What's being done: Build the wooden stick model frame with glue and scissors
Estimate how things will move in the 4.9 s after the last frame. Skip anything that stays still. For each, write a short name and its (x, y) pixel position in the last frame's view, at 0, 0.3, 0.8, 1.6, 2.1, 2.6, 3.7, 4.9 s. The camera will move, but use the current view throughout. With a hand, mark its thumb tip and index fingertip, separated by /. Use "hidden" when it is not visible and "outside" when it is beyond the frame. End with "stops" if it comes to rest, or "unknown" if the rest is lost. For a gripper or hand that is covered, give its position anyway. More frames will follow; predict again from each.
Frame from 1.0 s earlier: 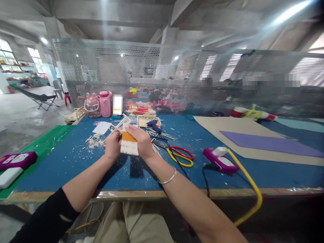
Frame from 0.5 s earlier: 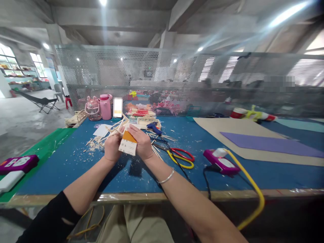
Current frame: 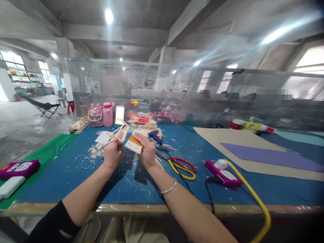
white sanding block with orange band: (136, 142) (128, 150) (133, 140) (122, 141) (131, 138) (125, 141) (130, 140) (126, 143)
left hand: (121, 142)/(125, 136) (125, 145)/(125, 147) (125, 146)/(127, 147) (124, 145)/(127, 142) (124, 145)/(129, 143) (122, 142)/(119, 137) (123, 146)/(127, 142) (127, 144)/(127, 138)
right hand: (133, 144)/(130, 136) (126, 151)/(124, 139) (131, 146)/(127, 133) (131, 150)/(125, 135) (133, 150)/(128, 133) (131, 152)/(124, 136) (133, 151)/(126, 135) (132, 151)/(123, 139)

